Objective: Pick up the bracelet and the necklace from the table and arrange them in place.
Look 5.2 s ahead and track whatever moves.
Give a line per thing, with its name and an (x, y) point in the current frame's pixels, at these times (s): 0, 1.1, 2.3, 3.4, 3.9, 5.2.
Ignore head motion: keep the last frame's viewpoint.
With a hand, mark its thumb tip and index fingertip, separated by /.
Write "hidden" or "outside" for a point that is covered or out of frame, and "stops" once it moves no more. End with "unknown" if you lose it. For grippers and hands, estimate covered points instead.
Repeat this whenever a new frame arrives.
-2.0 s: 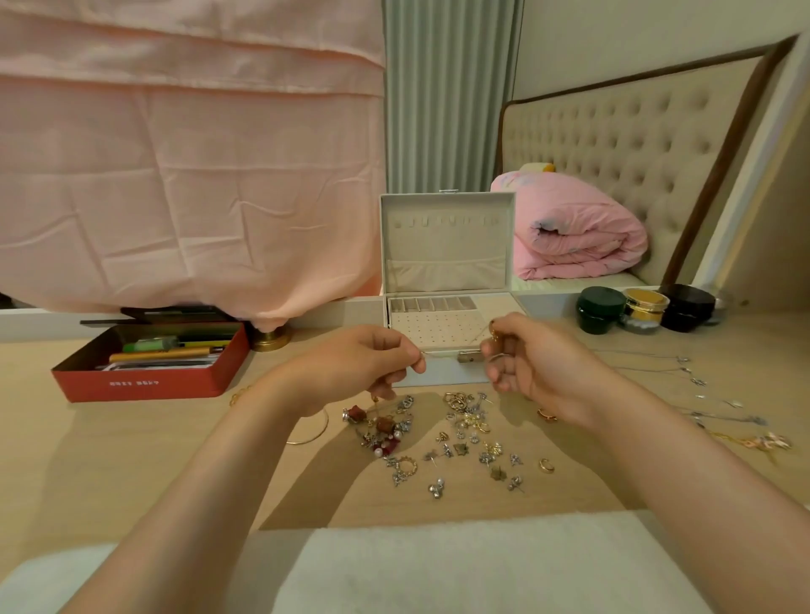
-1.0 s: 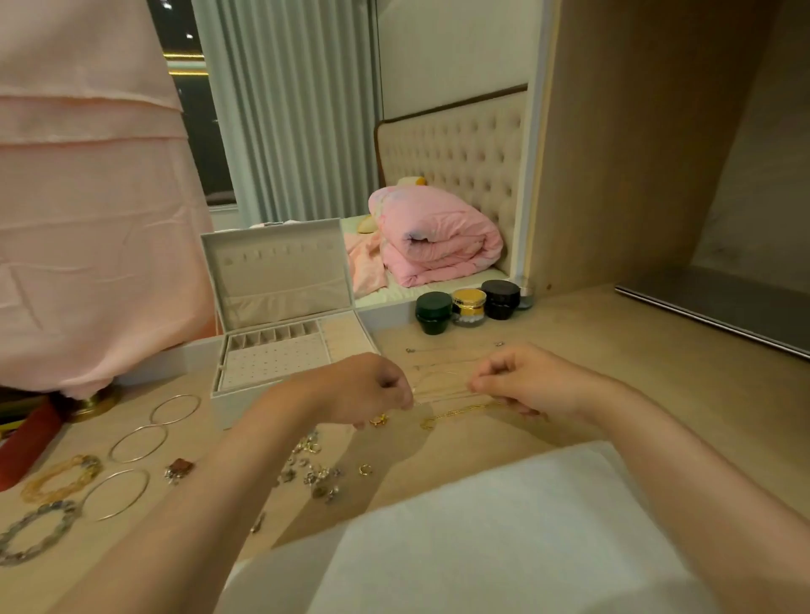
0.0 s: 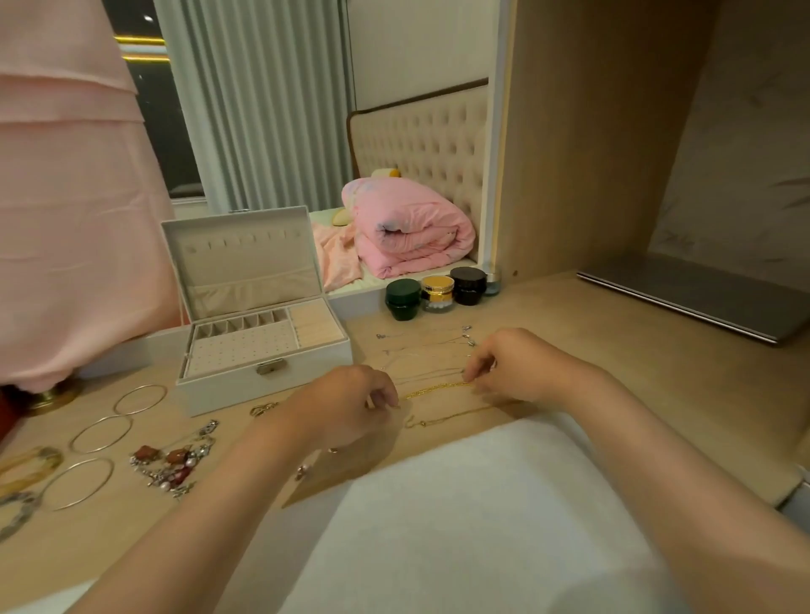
gold pendant necklace: (458, 413) (477, 409) stops
thin silver necklace: hidden (174, 441) (165, 393) (210, 369) (384, 345) (483, 343)
left hand: (384, 406)/(399, 405) (144, 459)/(164, 442) (155, 404)/(160, 414) (189, 348)/(195, 371) (335, 355)/(340, 368) (434, 351)/(439, 349)
right hand: (476, 382)/(463, 380) (214, 422)/(201, 432) (182, 381)/(179, 394) (222, 373)/(227, 393) (418, 341)/(417, 357) (526, 334)/(516, 335)

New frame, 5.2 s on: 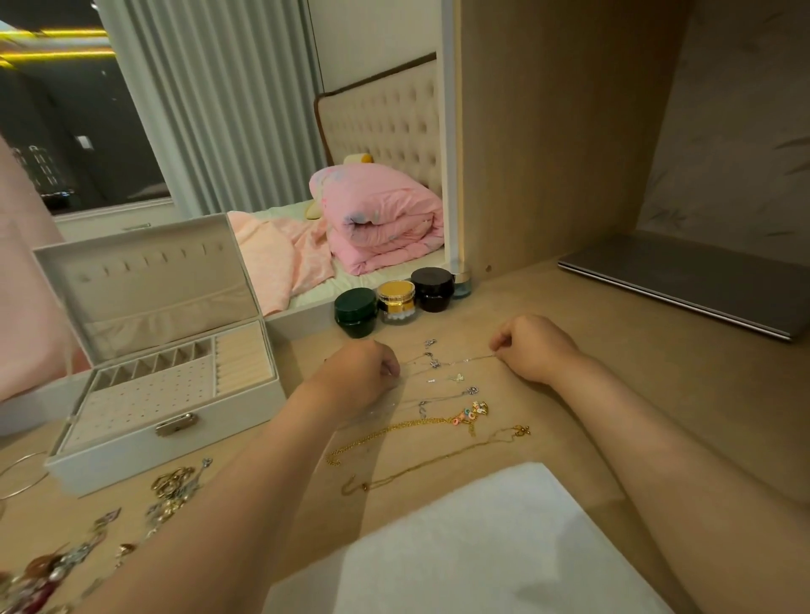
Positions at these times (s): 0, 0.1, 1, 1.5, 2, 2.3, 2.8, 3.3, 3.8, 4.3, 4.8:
small gold ring: outside outside outside outside outside outside outside (35, 557) (190, 439) (228, 466) hidden
left hand: (391, 378)/(397, 374) (391, 378)/(397, 373) (136, 484)/(155, 468) (1, 587)/(10, 575) (32, 564)/(39, 553) (27, 569)/(20, 580) outside outside/(8, 564) (44, 491)/(66, 481) (178, 491)/(200, 472) (117, 516)/(149, 492)
right hand: (499, 349)/(488, 349) (499, 348)/(484, 350) (169, 458)/(161, 465) (73, 562)/(55, 551) (14, 574)/(39, 565) (29, 555)/(37, 552) outside/(50, 602) (26, 546)/(38, 545) (188, 431)/(187, 435) (232, 451)/(224, 459) (192, 472)/(179, 478)

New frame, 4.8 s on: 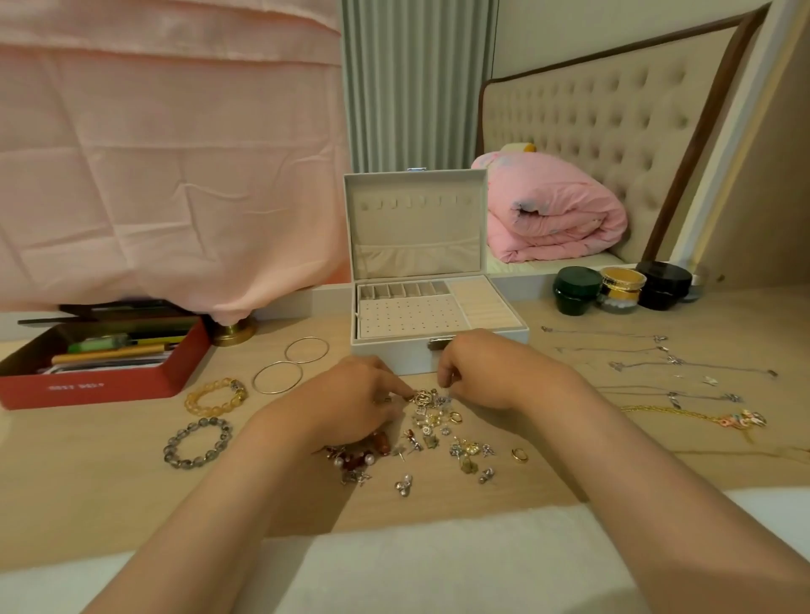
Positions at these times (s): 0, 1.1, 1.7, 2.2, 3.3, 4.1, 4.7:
fine silver chain necklace: hidden (423, 408) (449, 356) (445, 356) (401, 307) (361, 350) (407, 368)
left hand: (402, 401)/(419, 392) (415, 406)/(412, 412) (436, 365)/(442, 359) (443, 379)/(449, 373) (360, 280)/(363, 282) (287, 305)/(294, 311) (422, 381)/(432, 347)
right hand: (454, 387)/(439, 389) (461, 392)/(468, 397) (446, 313)/(442, 331) (435, 318)/(423, 311) (423, 339)/(413, 370) (439, 383)/(429, 399) (414, 367)/(397, 380)

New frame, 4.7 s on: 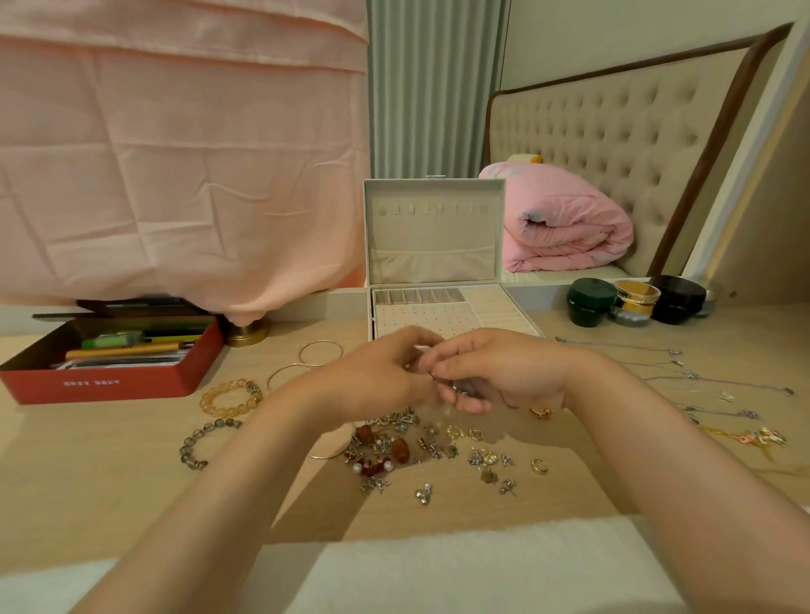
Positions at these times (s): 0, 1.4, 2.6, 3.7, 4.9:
thin silver necklace: (719, 381) (719, 381) (719, 381) (640, 386) (671, 378)
fine silver chain necklace: (428, 375) (507, 341) (614, 331) (630, 334) (630, 334)
left hand: (445, 388)/(454, 354) (485, 348)/(484, 368) (559, 318)/(557, 330) (585, 351)/(602, 359) (484, 368)/(494, 370)
right hand: (435, 374)/(417, 386) (535, 332)/(530, 339) (684, 327)/(681, 337) (680, 358)/(674, 357) (528, 376)/(517, 369)

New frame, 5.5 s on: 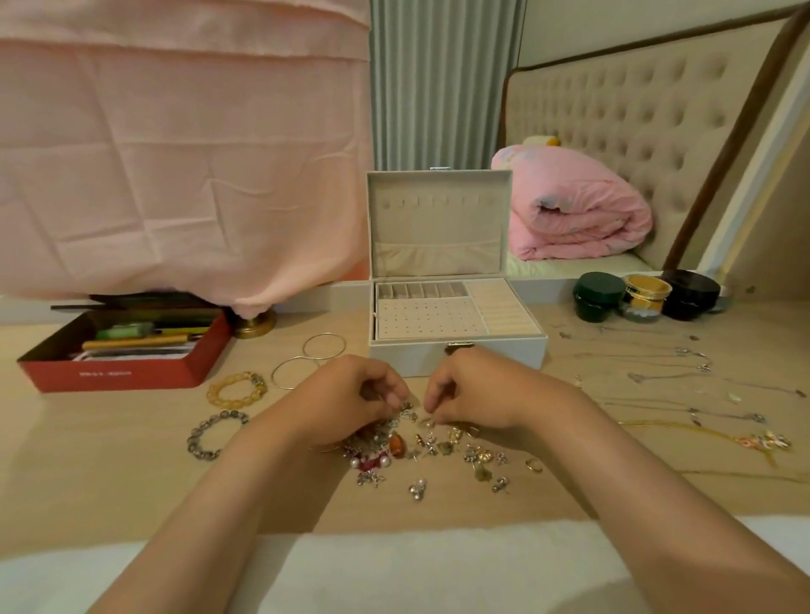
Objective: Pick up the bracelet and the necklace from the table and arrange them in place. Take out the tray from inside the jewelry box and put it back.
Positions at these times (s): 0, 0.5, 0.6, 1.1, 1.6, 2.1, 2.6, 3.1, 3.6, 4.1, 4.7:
left hand: (393, 408)/(408, 402) (344, 406)/(360, 393) (347, 416)/(365, 407) (325, 442)/(325, 437) (340, 401)/(354, 390) (355, 426)/(360, 407) (362, 455)/(379, 424) (394, 454)/(400, 430) (409, 329)/(413, 320) (408, 274)/(424, 267) (419, 277)/(431, 275)
right hand: (432, 418)/(424, 413) (393, 453)/(390, 435) (402, 447)/(398, 429) (367, 437)/(348, 417) (390, 407)/(368, 390) (389, 446)/(383, 419) (409, 497)/(402, 477) (500, 494)/(511, 469) (463, 334)/(458, 341) (462, 274)/(451, 278) (455, 278)/(455, 274)

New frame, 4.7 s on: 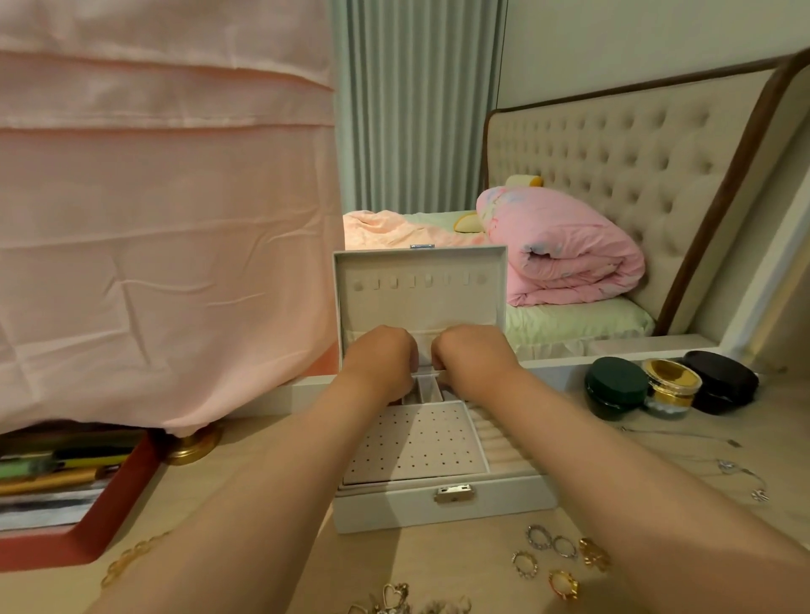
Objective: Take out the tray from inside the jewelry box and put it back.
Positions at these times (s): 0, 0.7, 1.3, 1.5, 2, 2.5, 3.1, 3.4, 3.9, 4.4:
white jewelry box tray: (437, 428) (443, 401) (425, 483) (422, 491) (407, 487) (211, 553) outside outside outside outside
left hand: (401, 373)/(415, 369) (451, 422)/(439, 323) (429, 527)/(411, 408) (424, 514)/(396, 406) (379, 498)/(318, 411) (154, 565)/(120, 481) outside outside outside outside
right hand: (445, 372)/(444, 365) (449, 330)/(440, 330) (420, 395)/(414, 410) (397, 425)/(402, 378) (410, 535)/(472, 415) outside/(263, 466) outside outside outside outside

